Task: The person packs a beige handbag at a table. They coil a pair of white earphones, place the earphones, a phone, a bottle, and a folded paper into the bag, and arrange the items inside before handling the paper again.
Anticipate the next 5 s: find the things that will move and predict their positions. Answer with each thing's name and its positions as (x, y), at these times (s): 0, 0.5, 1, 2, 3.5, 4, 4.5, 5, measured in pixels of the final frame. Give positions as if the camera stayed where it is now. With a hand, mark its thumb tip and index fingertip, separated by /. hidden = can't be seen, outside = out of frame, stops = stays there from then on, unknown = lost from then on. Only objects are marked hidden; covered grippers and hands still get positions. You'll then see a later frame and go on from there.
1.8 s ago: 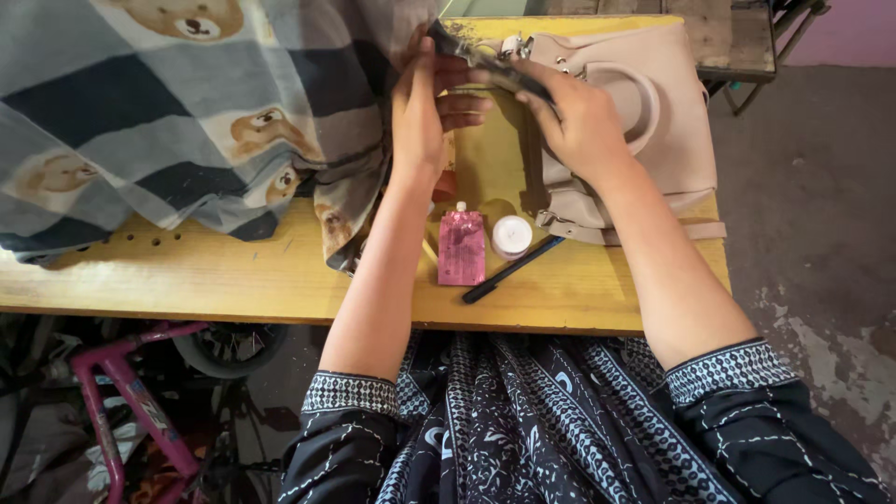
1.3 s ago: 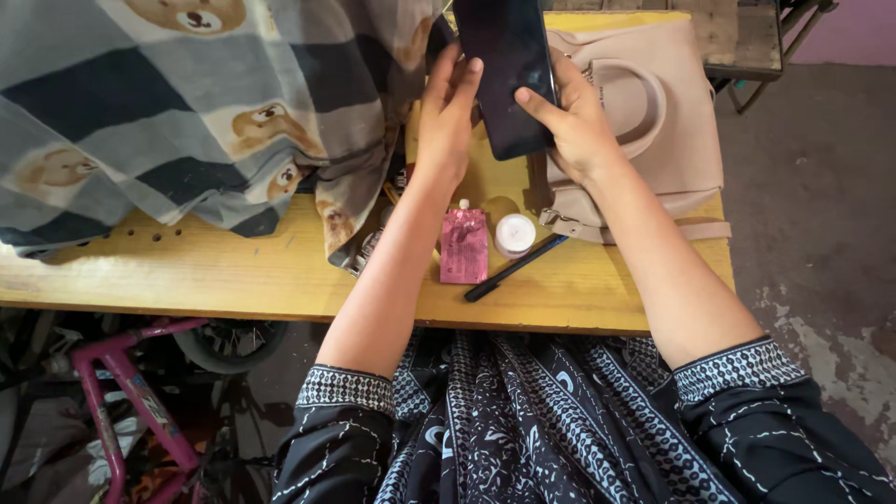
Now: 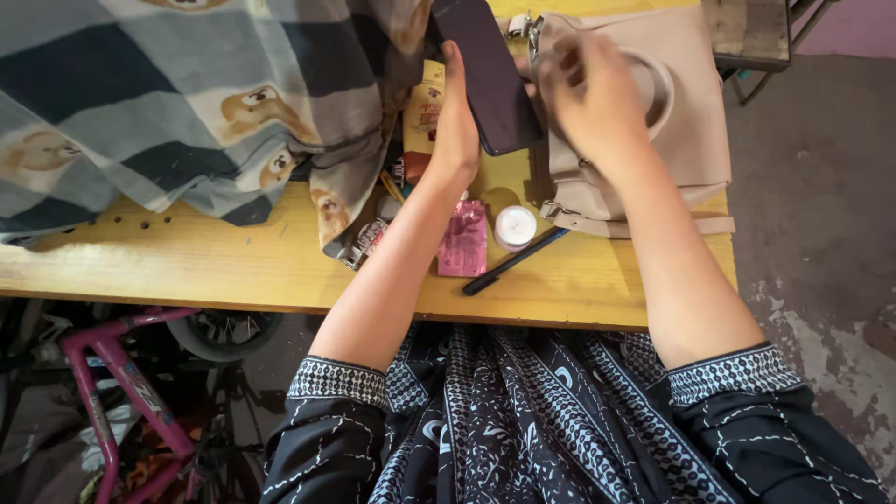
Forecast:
black smartphone: (487, 73) (488, 79) (501, 80) (529, 103) hidden hidden hidden hidden
beige handbag: (650, 118) (647, 116) (632, 122) (614, 122) (617, 122) (615, 125) (626, 116) (637, 114)
yellow bottle with red cap: (424, 118) (424, 118) (424, 118) (424, 118) (424, 118) (424, 118) (437, 108) (495, 85)
left hand: (443, 52)/(508, 49) (445, 52)/(500, 44) (459, 54)/(494, 50) (518, 89)/(536, 57) (558, 149)/(562, 105) (549, 139)/(566, 110) (468, 133)/(429, 65) (507, 89)/(479, 27)
right hand: (545, 73)/(561, 52) (544, 110)/(559, 72) (616, 67)/(607, 56) (608, 71)/(594, 57) (605, 78)/(591, 64) (608, 72)/(594, 54) (596, 69)/(584, 52) (584, 80)/(577, 55)

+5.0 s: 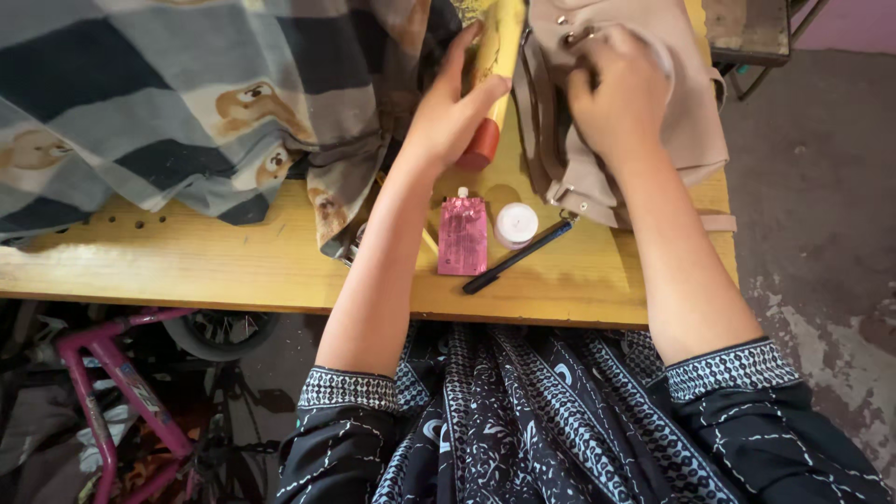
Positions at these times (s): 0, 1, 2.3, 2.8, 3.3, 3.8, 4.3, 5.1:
yellow bottle with red cap: (491, 78) (558, 17) (520, 89) (484, 73) (493, 88) (508, 73) (511, 55) (466, 58)
left hand: (505, 82)/(475, 18) (489, 63)/(440, 20) (538, 86)/(498, 39) (507, 67)/(455, 11) (461, 44)/(478, 31) (511, 64)/(490, 20) (525, 78)/(499, 14) (461, 42)/(439, 12)
right hand: (583, 73)/(575, 47) (555, 54)/(597, 6) (545, 57)/(564, 14) (533, 82)/(513, 56) (541, 74)/(530, 64) (536, 65)/(560, 23) (532, 77)/(564, 19) (499, 119)/(503, 55)

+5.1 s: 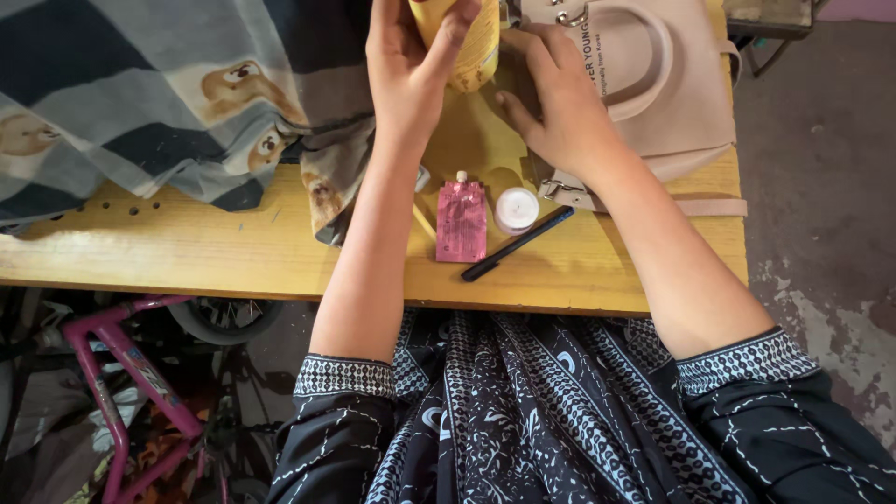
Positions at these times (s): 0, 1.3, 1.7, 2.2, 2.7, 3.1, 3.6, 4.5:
yellow bottle with red cap: (465, 34) (512, 42) stops
left hand: (460, 17)/outside (515, 70)/(504, 0) (517, 74)/outside (513, 75)/outside stops
right hand: (501, 101)/(504, 32) (516, 68)/(541, 5) (513, 70)/(538, 9) (509, 67)/(535, 7) (511, 69)/(533, 8) (512, 70)/(537, 13) stops

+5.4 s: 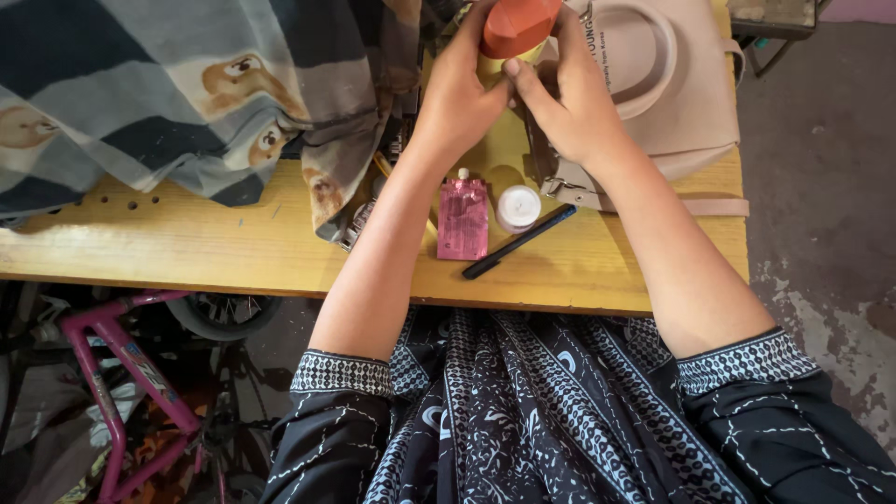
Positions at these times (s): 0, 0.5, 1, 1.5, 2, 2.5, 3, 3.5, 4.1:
beige handbag: (650, 92) (650, 92) (650, 92) (653, 93) (648, 93) (641, 78) (655, 63) (654, 68) (643, 68)
yellow bottle with red cap: (514, 45) (511, 43) (477, 60) (448, 107) (441, 114) stops
left hand: (513, 73)/outside (520, 60)/outside (501, 46)/outside (465, 72)/(421, 25) (543, 99)/(543, 50) (582, 124)/(585, 100) (614, 41)/(617, 11) (610, 36)/outside (589, 25)/(572, 21)
right hand: (513, 65)/(542, 10) (521, 65)/(550, 3) (536, 100)/(547, 44) (557, 71)/(571, 52) (596, 48)/(600, 44) (695, 5)/(709, 26) (686, 6)/(700, 0) (679, 20)/(690, 10) (668, 11)/(673, 6)

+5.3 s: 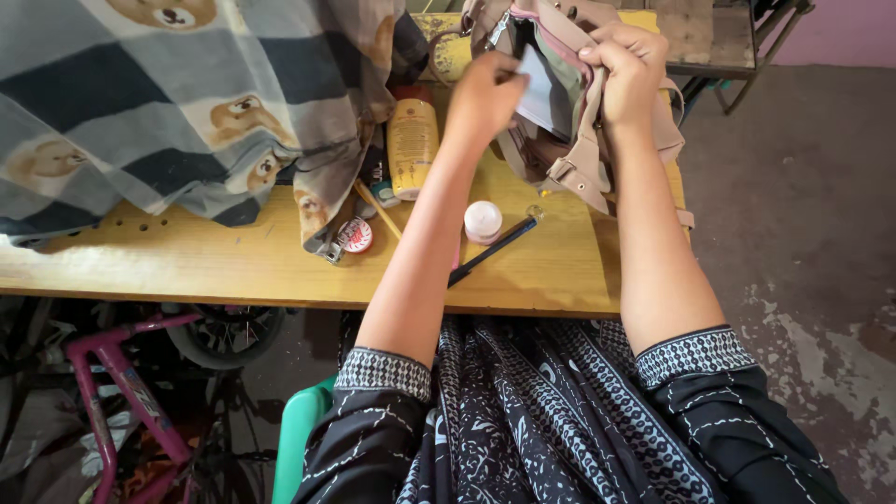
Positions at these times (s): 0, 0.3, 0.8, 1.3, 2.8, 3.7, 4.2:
folded white paper: (533, 87) (483, 70) (527, 93) (500, 69) (508, 90) (419, 77) (419, 64)
left hand: (524, 80)/(517, 69) (437, 43)/(428, 31) (530, 104)/(506, 40) (490, 74)/(485, 19) (492, 101)/(504, 70) (406, 90)/(412, 63) (408, 82)/(411, 54)
right hand: (595, 51)/(586, 53) (603, 40)/(590, 36) (576, 53)/(575, 45) (576, 59)/(577, 48) (578, 59)/(578, 46) (499, 134)/(498, 74) (550, 96)/(554, 56)

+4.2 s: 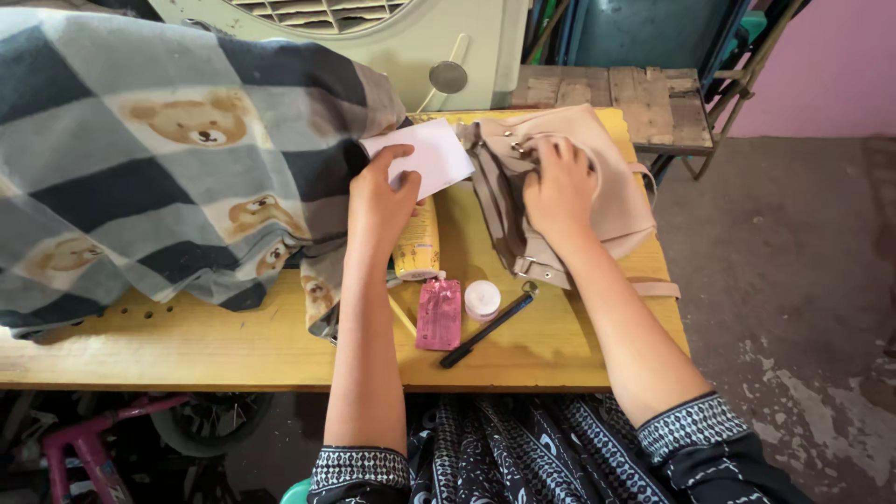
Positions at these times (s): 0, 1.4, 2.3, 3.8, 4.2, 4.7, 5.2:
folded white paper: (420, 160) (441, 145) (419, 153) (492, 167) (488, 173) (487, 155) (486, 159)
left hand: (412, 174)/(413, 151) (421, 186)/(432, 156) (399, 171)/(345, 128) (497, 210)/(444, 136) (497, 222)/(464, 145) (421, 172)/(453, 162) (415, 167)/(457, 152)
right hand: (532, 178)/(533, 147) (510, 160)/(518, 142) (459, 207)/(472, 200) (530, 139)/(541, 131) (535, 136)/(528, 135) (458, 220)/(457, 186) (454, 217)/(451, 189)

